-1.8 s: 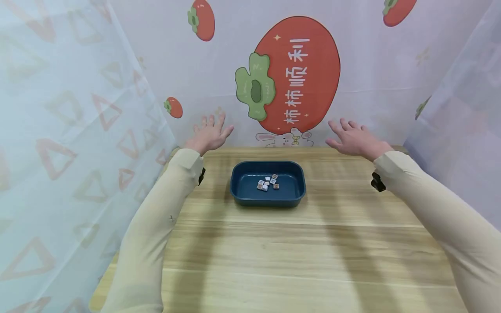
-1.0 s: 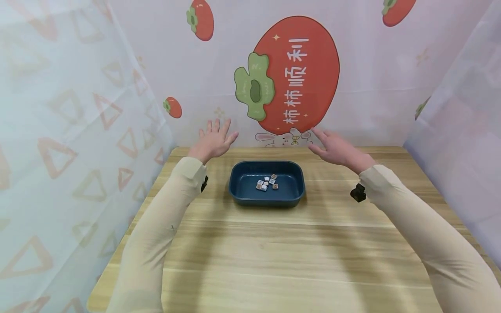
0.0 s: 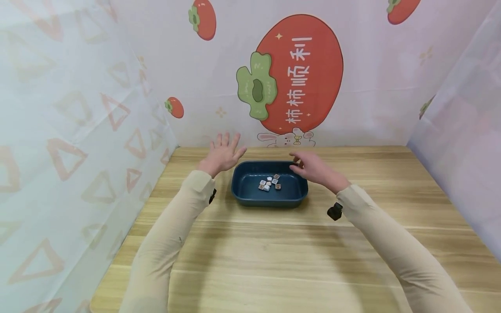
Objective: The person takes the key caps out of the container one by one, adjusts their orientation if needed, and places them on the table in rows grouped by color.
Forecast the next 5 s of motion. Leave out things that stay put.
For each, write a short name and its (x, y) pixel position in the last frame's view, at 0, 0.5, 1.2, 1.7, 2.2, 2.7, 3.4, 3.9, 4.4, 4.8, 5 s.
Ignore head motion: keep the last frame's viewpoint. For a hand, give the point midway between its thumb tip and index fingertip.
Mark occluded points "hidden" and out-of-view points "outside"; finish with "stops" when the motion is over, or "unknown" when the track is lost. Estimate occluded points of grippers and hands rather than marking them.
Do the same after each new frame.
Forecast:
small pale pink key cap: (278, 186) (278, 186) (278, 186) hidden hidden hidden hidden (278, 175) (286, 170) (292, 170) (296, 170)
right hand: (290, 162) (284, 177) (278, 184) (276, 185) (275, 187) (276, 188) (276, 186) (277, 177) (285, 172) (291, 172) (295, 172)

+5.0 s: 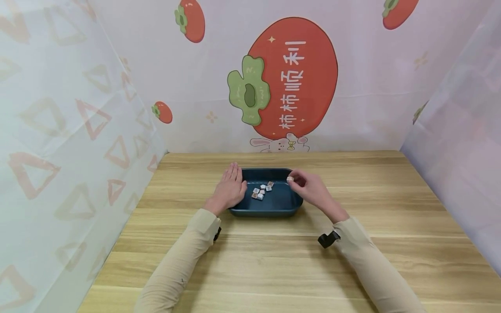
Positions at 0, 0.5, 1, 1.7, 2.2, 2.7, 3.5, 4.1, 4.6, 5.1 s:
small pale pink key cap: (290, 179) (300, 180) (309, 182) (313, 187) (316, 190) (318, 195) (323, 200) (322, 202) hidden hidden
right hand: (289, 180) (299, 180) (307, 182) (312, 188) (315, 191) (319, 197) (325, 198) (307, 185) (285, 185) (276, 185)

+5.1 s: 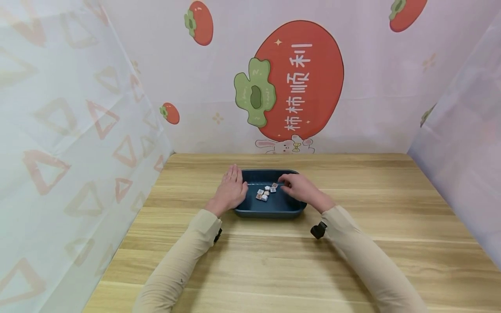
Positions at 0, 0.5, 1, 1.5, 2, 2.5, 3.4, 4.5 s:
small pale pink key cap: (275, 185) (275, 185) (275, 185) (276, 184) hidden hidden (286, 180) (310, 183)
right hand: (280, 186) (276, 185) (274, 185) (273, 186) (275, 188) (276, 188) (284, 182) (309, 186)

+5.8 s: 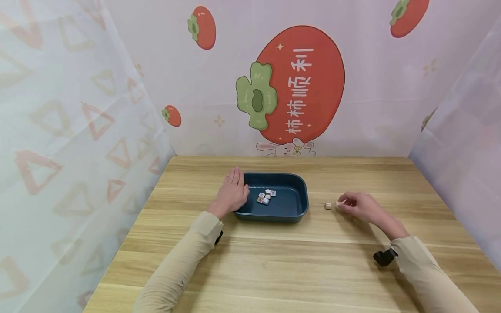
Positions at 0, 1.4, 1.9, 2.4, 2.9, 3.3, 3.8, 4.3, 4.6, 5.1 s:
right hand: (340, 206) (337, 204) (318, 192) (299, 188) (284, 192) (275, 197) (272, 197) (267, 197) stops

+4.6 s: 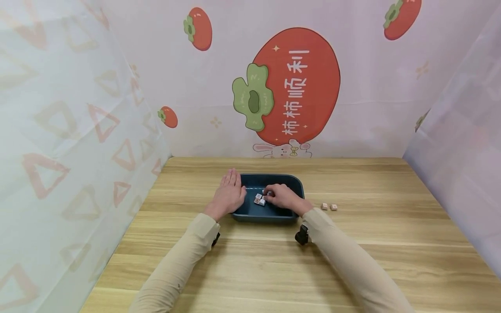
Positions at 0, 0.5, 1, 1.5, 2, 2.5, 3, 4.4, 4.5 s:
small pale pink key cap: (265, 197) (265, 197) (265, 196) (268, 195) (274, 191) (283, 190) (299, 188) (339, 202) (341, 203)
right hand: (264, 197) (264, 198) (264, 198) (267, 197) (274, 195) (283, 194) (300, 193) (341, 204) (342, 206)

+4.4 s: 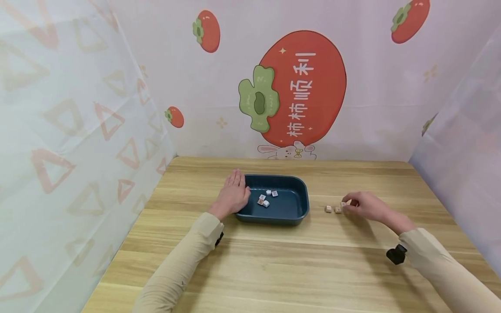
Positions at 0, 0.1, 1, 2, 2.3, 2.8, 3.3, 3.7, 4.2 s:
right hand: (345, 207) (346, 208) (350, 212) (345, 201) (335, 195) (316, 190) (299, 186) (287, 187) (273, 195)

